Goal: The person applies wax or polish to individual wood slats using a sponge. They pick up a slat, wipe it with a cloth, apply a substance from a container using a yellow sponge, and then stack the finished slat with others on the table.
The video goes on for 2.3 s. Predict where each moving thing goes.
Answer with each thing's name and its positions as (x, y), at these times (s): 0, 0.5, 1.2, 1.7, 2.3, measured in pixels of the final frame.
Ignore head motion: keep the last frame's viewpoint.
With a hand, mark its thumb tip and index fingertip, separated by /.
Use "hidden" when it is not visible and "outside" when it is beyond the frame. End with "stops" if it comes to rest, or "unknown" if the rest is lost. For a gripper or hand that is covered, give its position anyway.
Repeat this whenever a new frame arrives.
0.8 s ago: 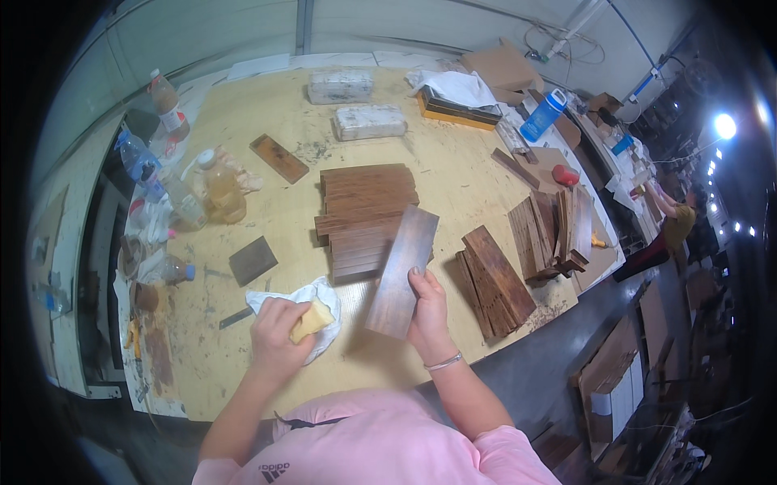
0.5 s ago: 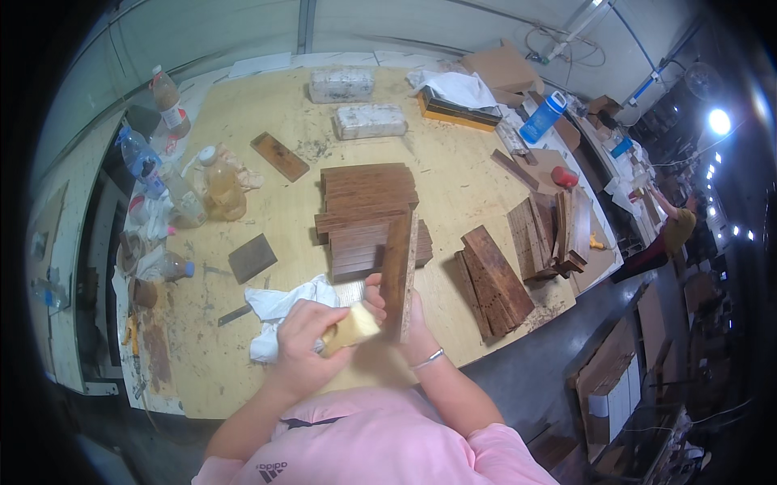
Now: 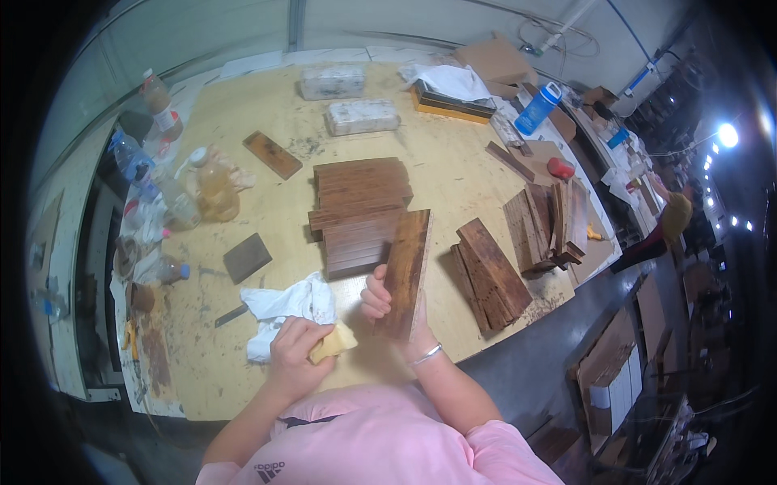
yellow sponge: (333, 342) (339, 289) (303, 271) (305, 300) (339, 347)
dark brown wood slat: (403, 274) (354, 323) (380, 316) (490, 256) (493, 259)
left hand: (330, 356)/(329, 330) (334, 305)/(334, 277) (304, 287)/(296, 263) (305, 315)/(300, 294) (334, 351)/(332, 334)
right hand: (398, 272)/(385, 275) (344, 324)/(331, 340) (376, 317)/(370, 337) (512, 257)/(514, 254) (399, 275)/(402, 256)

